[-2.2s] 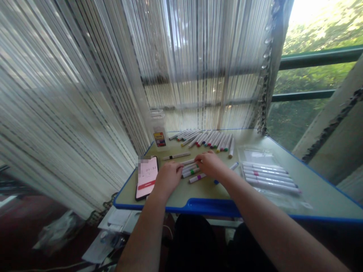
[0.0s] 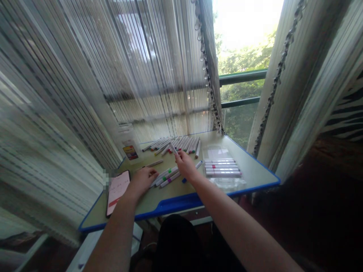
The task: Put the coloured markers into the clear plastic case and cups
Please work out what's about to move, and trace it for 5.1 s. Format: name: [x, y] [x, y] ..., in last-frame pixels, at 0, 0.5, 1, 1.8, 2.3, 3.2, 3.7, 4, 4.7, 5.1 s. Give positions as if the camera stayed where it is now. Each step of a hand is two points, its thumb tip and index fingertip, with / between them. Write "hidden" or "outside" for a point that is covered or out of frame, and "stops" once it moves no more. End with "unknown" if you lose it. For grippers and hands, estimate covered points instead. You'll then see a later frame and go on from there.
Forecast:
white marker with purple band: [171, 179] [171, 179] [171, 179] [171, 179] [171, 179] [171, 179] [173, 182] [173, 182] [174, 173] [211, 170]
plain white marker: [175, 151] [175, 154] [176, 155] [178, 163] stops
plain white marker: [163, 174] [161, 173] [157, 168] [154, 167] [161, 169] [164, 169] stops
left hand: [158, 174]/[158, 175] [158, 173]/[156, 175] [153, 168]/[158, 170] [152, 168]/[157, 169] [155, 171]/[160, 170] [168, 182]/[167, 178] [170, 189]/[172, 188] [171, 188]/[173, 184] [167, 177]/[169, 176] [199, 175]/[202, 172]
right hand: [176, 154]/[174, 156] [178, 157]/[174, 155] [179, 159]/[177, 157] [180, 160]/[178, 159] [171, 162]/[168, 160] [185, 172]/[183, 170] [188, 172]/[182, 173] [187, 172]/[182, 173] [185, 168]/[181, 168] [226, 169]/[221, 165]

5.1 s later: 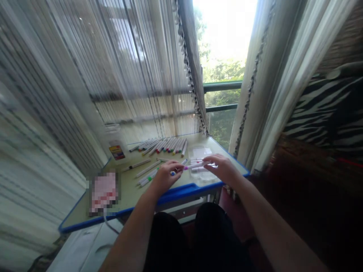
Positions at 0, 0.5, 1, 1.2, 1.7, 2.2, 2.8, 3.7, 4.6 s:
white marker with purple band: [193, 166] [210, 168] [211, 168] [210, 168] [210, 169] [210, 170] [210, 169] stops
left hand: [183, 171]/[185, 169] [195, 170]/[198, 169] [196, 171]/[199, 171] [195, 171]/[199, 170] [196, 170]/[199, 171] [197, 170]/[200, 171] [194, 170]/[195, 169] [194, 161]/[193, 163] [195, 167]/[195, 165]
right hand: [206, 166]/[202, 162] [221, 166]/[217, 166] [222, 167]/[218, 168] [223, 168]/[217, 169] [223, 167]/[217, 169] [223, 167]/[217, 169] [223, 168]/[221, 169] [219, 170]/[217, 167] [221, 169]/[220, 169]

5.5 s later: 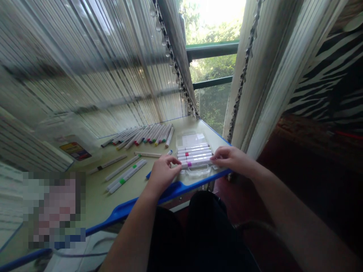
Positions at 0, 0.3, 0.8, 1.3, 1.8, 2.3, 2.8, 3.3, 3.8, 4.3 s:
white marker with purple band: [197, 164] [194, 162] [196, 160] [195, 161] [195, 161] [193, 165] [169, 159] [127, 181] [130, 153] [136, 156]
white marker with black band: [108, 164] [108, 164] [108, 164] [108, 164] [108, 164] [108, 164] [108, 164] [108, 164] [119, 167] [123, 159]
left hand: [180, 166]/[180, 166] [180, 165]/[182, 165] [182, 164]/[181, 166] [181, 166]/[182, 169] [181, 166]/[182, 167] [182, 166]/[183, 166] [153, 154]/[156, 151] [110, 177]/[113, 171] [102, 173]/[111, 172] [109, 169]/[117, 164]
right hand: [212, 162]/[211, 162] [210, 160]/[208, 161] [212, 158]/[212, 158] [210, 159]/[213, 161] [210, 162]/[214, 162] [208, 164]/[216, 164] [181, 168]/[178, 160] [144, 191]/[144, 187] [139, 151]/[142, 151] [144, 154]/[147, 157]

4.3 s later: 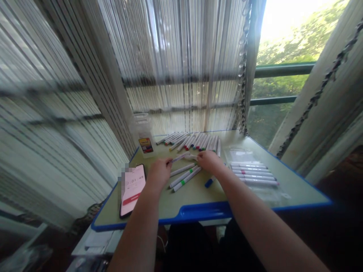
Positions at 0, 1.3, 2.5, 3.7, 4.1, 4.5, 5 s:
white marker with purple band: [191, 157] [184, 160] [184, 160] [193, 164] [192, 164] [202, 148] [240, 141]
white marker with black band: [179, 157] [279, 170] [271, 181] stops
clear plastic marker case: [248, 166] [248, 166] [248, 166] [248, 166] [242, 173] [243, 179] [247, 175]
left hand: [170, 163]/[174, 161] [260, 173]/[263, 173] [246, 179]/[246, 181] [190, 158]/[190, 159] [188, 165]/[189, 166] [196, 152]/[196, 154] [233, 144]/[233, 145]
right hand: [198, 157]/[197, 160] [285, 174]/[279, 172] [279, 182]/[275, 183] [248, 150]/[244, 153] [246, 150]/[240, 147] [250, 155]/[237, 153] [248, 145]/[245, 139]

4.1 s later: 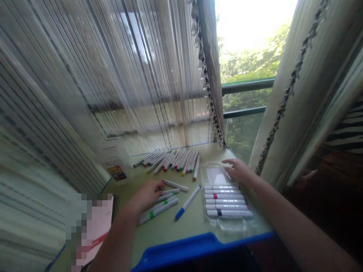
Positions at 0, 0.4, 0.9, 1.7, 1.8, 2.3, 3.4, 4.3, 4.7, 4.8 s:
white marker with purple band: [168, 192] [175, 174] [212, 164] [211, 171] [212, 170] [211, 171] [210, 172] [211, 174] stops
plain white marker: [176, 186] [176, 186] [176, 186] [176, 186] [176, 186] [176, 186] [176, 186] [172, 190] [160, 180] [159, 180]
clear plastic marker case: [223, 193] [221, 203] stops
left hand: [163, 193]/[166, 193] [170, 179]/[172, 179] [208, 167]/[209, 166] [201, 174]/[204, 173] [202, 174]/[204, 173] [202, 173]/[204, 172] [193, 171]/[193, 170] [162, 182]/[167, 178] [164, 175]/[166, 177] [165, 177]/[168, 178]
right hand: [226, 168]/[220, 164] [228, 174]/[217, 172] [223, 166]/[220, 160] [224, 171]/[222, 170] [224, 170]/[221, 170] [223, 169]/[221, 171] [224, 170]/[222, 169] [180, 191]/[181, 184] [169, 189]/[170, 191] [170, 189]/[169, 188]

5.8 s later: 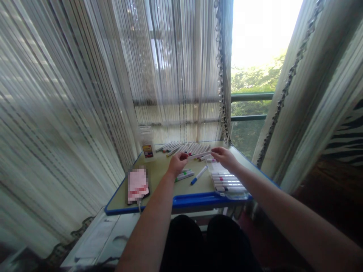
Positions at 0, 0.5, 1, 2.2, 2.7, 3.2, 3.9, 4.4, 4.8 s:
plain white marker: [200, 155] [208, 155] [218, 155] [219, 161] [220, 161] stops
left hand: [188, 160]/[189, 157] [198, 160]/[199, 157] [208, 156]/[209, 156] [209, 160]/[211, 160] [209, 161]/[211, 162] [200, 153]/[203, 151] [169, 175]/[172, 168] [171, 175]/[173, 173] [173, 176]/[174, 173]
right hand: [210, 153]/[210, 153] [221, 153]/[220, 153] [229, 154]/[228, 155] [230, 159]/[228, 160] [229, 160]/[229, 161] [232, 159]/[230, 157] [189, 167]/[184, 164] [187, 171]/[184, 172] [189, 170]/[185, 168]

